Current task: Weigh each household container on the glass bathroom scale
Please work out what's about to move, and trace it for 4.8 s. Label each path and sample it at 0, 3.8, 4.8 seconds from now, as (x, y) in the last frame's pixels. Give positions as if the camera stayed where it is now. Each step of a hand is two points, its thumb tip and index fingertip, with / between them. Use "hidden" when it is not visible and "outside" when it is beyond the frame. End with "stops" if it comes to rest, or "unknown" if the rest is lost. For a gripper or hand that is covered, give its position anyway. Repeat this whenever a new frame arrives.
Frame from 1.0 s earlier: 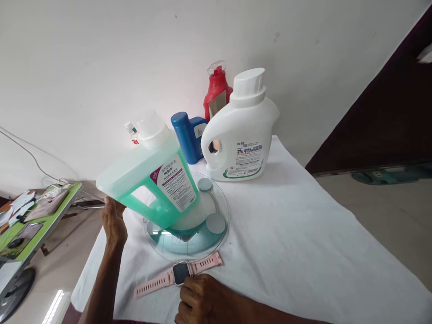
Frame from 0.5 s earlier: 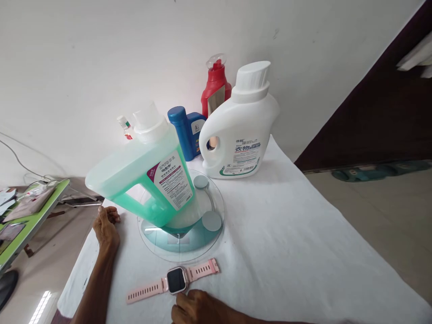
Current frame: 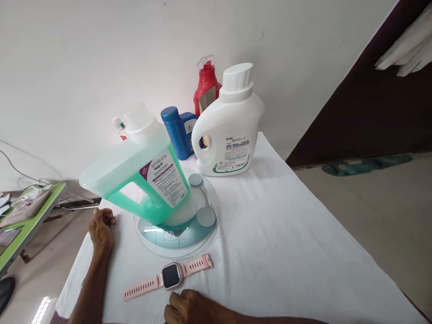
small clear bottle with white cap: (123, 133) (160, 190) (173, 186)
left hand: (97, 207)/(109, 213) (162, 187)/(150, 168) (104, 203)/(112, 203)
right hand: outside (163, 312)/(175, 312) (169, 317)/(180, 323)

